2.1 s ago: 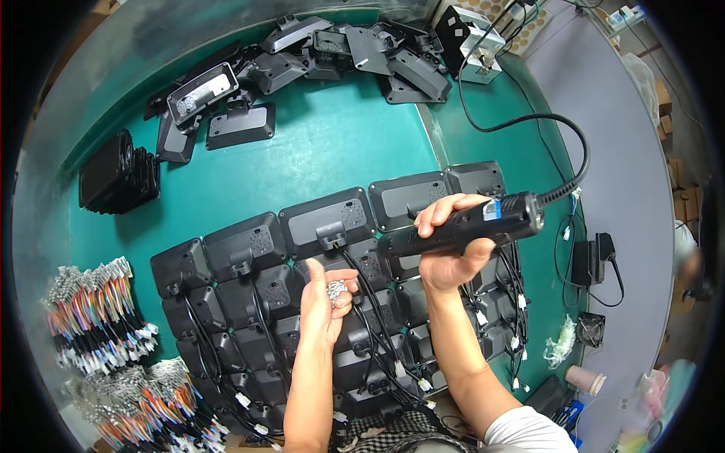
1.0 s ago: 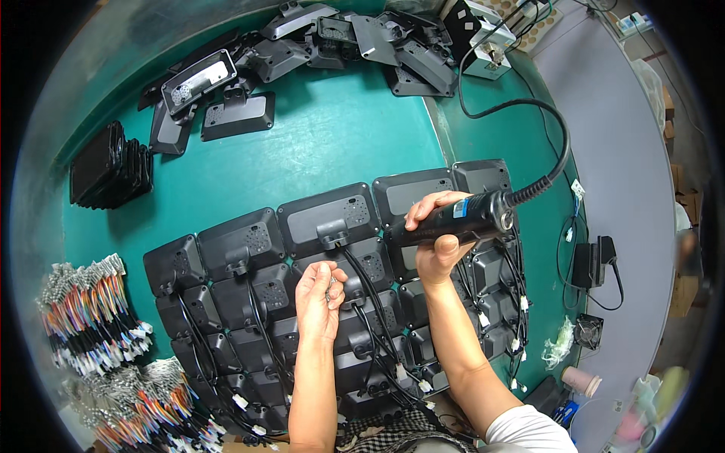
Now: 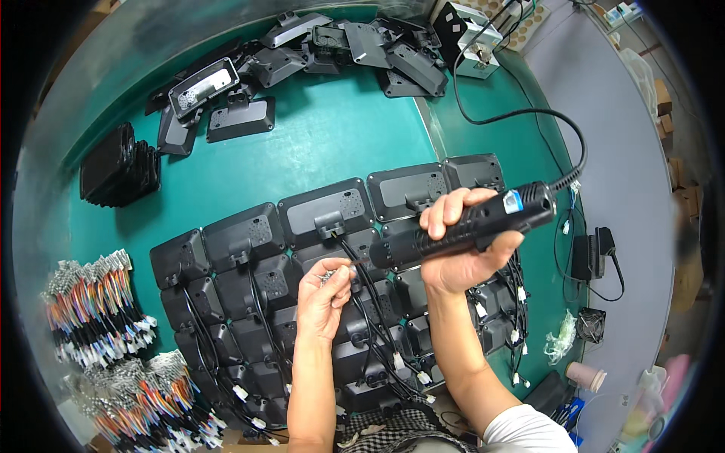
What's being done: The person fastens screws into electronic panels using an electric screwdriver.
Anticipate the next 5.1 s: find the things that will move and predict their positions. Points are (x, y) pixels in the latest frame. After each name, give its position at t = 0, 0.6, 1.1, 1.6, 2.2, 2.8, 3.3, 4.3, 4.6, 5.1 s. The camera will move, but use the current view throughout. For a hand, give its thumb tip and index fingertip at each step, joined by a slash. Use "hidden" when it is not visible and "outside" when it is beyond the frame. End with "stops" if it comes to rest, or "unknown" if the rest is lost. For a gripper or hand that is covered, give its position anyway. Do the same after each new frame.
black electric screwdriver: (464, 230) (480, 256) (482, 268) (462, 265) (443, 300) (484, 284) (489, 293) (489, 297) (476, 283) (455, 287)
handful of small silver screws: (327, 277) (345, 293) (355, 303) (320, 279) (325, 277) (354, 313) (368, 319) (375, 322) (338, 331) (344, 329)
left hand: (342, 266)/(346, 263) (356, 269)/(366, 282) (357, 273)/(371, 291) (314, 256)/(322, 252) (321, 250)/(331, 253) (356, 295)/(364, 298) (364, 292)/(375, 304) (369, 291)/(387, 307) (330, 306)/(349, 308) (340, 304)/(345, 303)
right hand: (525, 242)/(474, 196) (541, 270)/(493, 229) (541, 293)/(496, 240) (466, 293)/(461, 240) (426, 331)/(429, 269) (544, 301)/(500, 253) (545, 314)/(505, 266) (545, 321)/(506, 269) (490, 310)/(477, 255) (446, 319)/(443, 260)

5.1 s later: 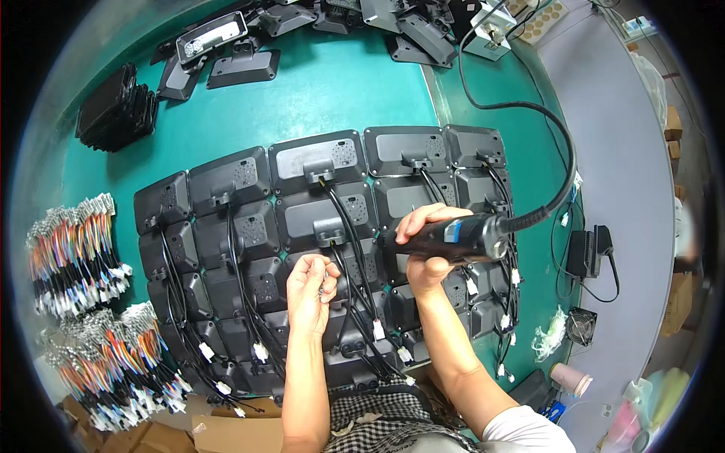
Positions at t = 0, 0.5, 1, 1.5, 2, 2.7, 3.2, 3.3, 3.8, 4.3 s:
black electric screwdriver: (447, 239) (444, 230) (479, 289) (483, 300) (456, 303) (447, 325) (475, 350) (472, 356) (483, 366) (484, 364)
handful of small silver screws: (321, 288) (313, 275) (322, 288) (331, 302) (314, 281) (318, 285) (333, 336) (337, 342) (351, 351) (354, 352)
left hand: (319, 260)/(325, 259) (330, 265)/(333, 256) (341, 279)/(347, 277) (347, 287)/(359, 298) (309, 255)/(321, 254) (319, 259)/(332, 250) (352, 328)/(354, 328) (356, 333)/(359, 336) (365, 334)/(369, 345) (363, 334)/(370, 350)
right hand: (435, 272)/(436, 212) (443, 251)/(434, 206) (542, 323)/(502, 258) (540, 330)/(504, 271) (454, 335)/(458, 273) (425, 357)/(436, 293) (532, 377)/(500, 325) (529, 383)/(497, 332) (534, 394)/(509, 344) (535, 392)/(509, 343)

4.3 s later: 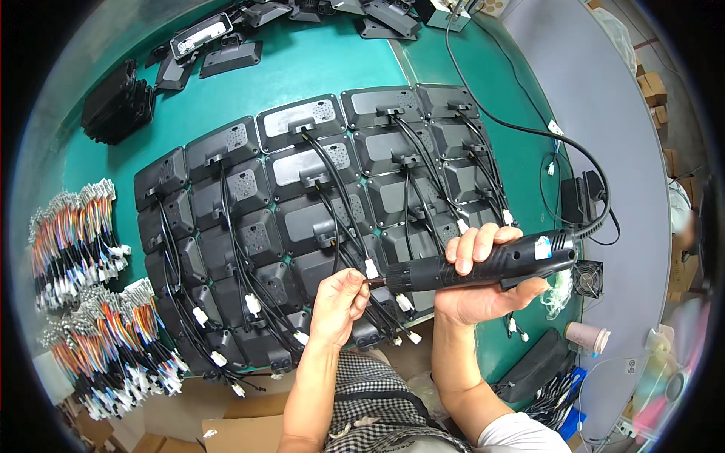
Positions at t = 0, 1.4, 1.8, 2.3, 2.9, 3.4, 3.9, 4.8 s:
black electric screwdriver: (481, 265) (482, 266) (452, 219) (430, 224) (478, 238) (486, 299) stops
handful of small silver screws: (347, 292) (344, 297) (306, 293) (318, 295) (317, 302) (352, 322) (361, 326) (349, 334)
left hand: (354, 269)/(364, 291) (355, 276)/(368, 289) (296, 270)/(308, 265) (314, 268)/(323, 271) (329, 288)/(336, 290) (363, 308)/(369, 306) (370, 308)/(379, 309) (326, 304)/(363, 312)
right hand: (549, 292)/(503, 235) (547, 295)/(503, 236) (463, 243)/(454, 196) (419, 251)/(419, 201) (523, 256)/(480, 207) (548, 319)/(504, 269) (545, 320)/(503, 272) (530, 330)/(503, 270)

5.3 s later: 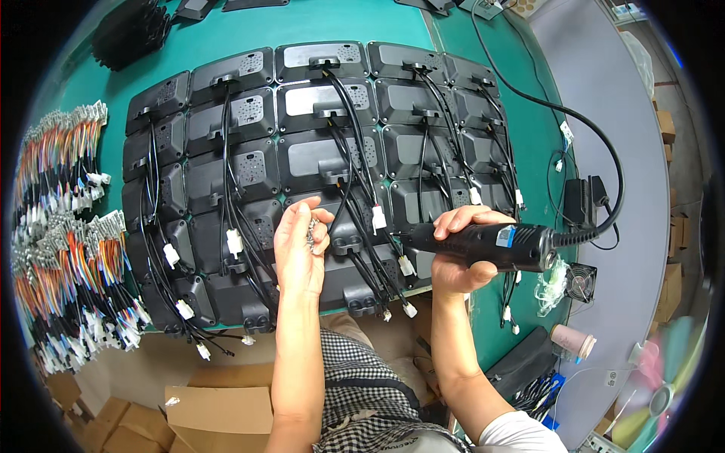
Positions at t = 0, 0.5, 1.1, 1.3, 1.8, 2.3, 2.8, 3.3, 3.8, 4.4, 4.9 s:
black electric screwdriver: (480, 243) (462, 262) (498, 237) (529, 266) (521, 286) (499, 265) (479, 277) (512, 256) (517, 301) (522, 312) (495, 310)
handful of small silver screws: (312, 234) (311, 239) (303, 240) (324, 277) (355, 295) (332, 300) (334, 303) (327, 291) (352, 310) (332, 312) (327, 302)
left hand: (303, 205)/(314, 200) (303, 206)/(315, 213) (299, 209)/(308, 212) (347, 266)/(346, 262) (380, 285)/(380, 293) (318, 274)/(344, 280) (332, 270)/(351, 269) (342, 274)/(349, 274) (368, 290)/(378, 291) (341, 283)/(351, 284) (332, 271)/(341, 266)
right hand: (493, 279)/(481, 214) (438, 312)/(449, 230) (530, 264)/(488, 213) (571, 302)/(537, 236) (575, 319)/(541, 258) (512, 302)/(497, 235) (469, 316)/(469, 246) (539, 290)/(506, 227) (565, 335)/(535, 272) (540, 352)/(523, 286) (498, 346)/(485, 284)

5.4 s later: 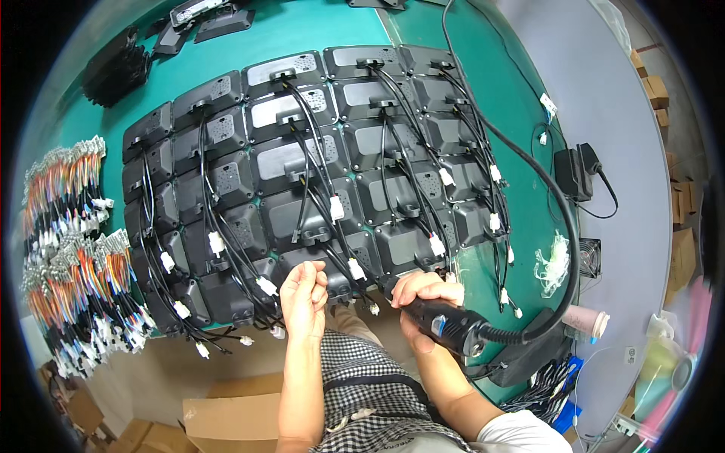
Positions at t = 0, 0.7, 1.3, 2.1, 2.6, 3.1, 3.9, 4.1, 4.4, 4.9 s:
black electric screwdriver: (436, 320) (437, 306) (436, 272) (339, 285) (281, 251) (272, 263) (321, 272) (315, 303) (317, 312) (327, 312)
handful of small silver screws: (312, 293) (314, 290) (307, 299) (279, 319) (289, 344) (275, 348) (282, 340) (281, 342) (284, 344) (293, 339)
left hand: (308, 263)/(321, 264) (308, 262)/(322, 264) (319, 286)/(327, 282) (289, 306)/(303, 306) (279, 324)/(294, 316) (264, 327)/(276, 326) (276, 319)/(285, 312) (270, 318)/(283, 315) (271, 320)/(286, 320) (271, 316)/(294, 318)
right hand: (425, 357)/(430, 290) (435, 346)/(431, 277) (519, 309)/(450, 234) (430, 319)/(348, 242) (274, 293)/(285, 214) (262, 312)/(275, 230) (397, 294)/(324, 227) (411, 342)/(321, 263) (404, 350)/(321, 272) (408, 356)/(333, 275)

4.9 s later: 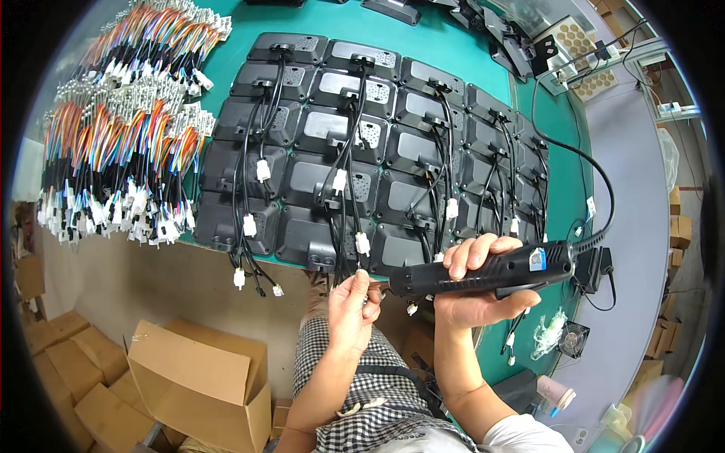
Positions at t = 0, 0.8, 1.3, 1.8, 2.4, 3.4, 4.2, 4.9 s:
black electric screwdriver: (483, 271) (429, 293) (461, 249) (536, 201) (481, 146) (492, 159) (489, 199) (425, 227)
handful of small silver screws: (365, 301) (385, 301) (396, 300) (368, 218) (350, 227) (337, 212) (350, 242) (321, 232)
left hand: (356, 271)/(374, 282) (396, 275)/(400, 271) (393, 272)/(397, 272) (386, 211)/(388, 215) (357, 196)/(375, 209) (351, 195)/(361, 201) (347, 212)/(370, 230) (327, 203)/(337, 206)
right hand: (540, 308)/(497, 245) (418, 329)/(422, 266) (479, 279)/(455, 228) (589, 241)/(548, 182) (490, 160)/(479, 139) (543, 188)/(507, 143) (517, 236)/(489, 184) (389, 260)/(421, 199)

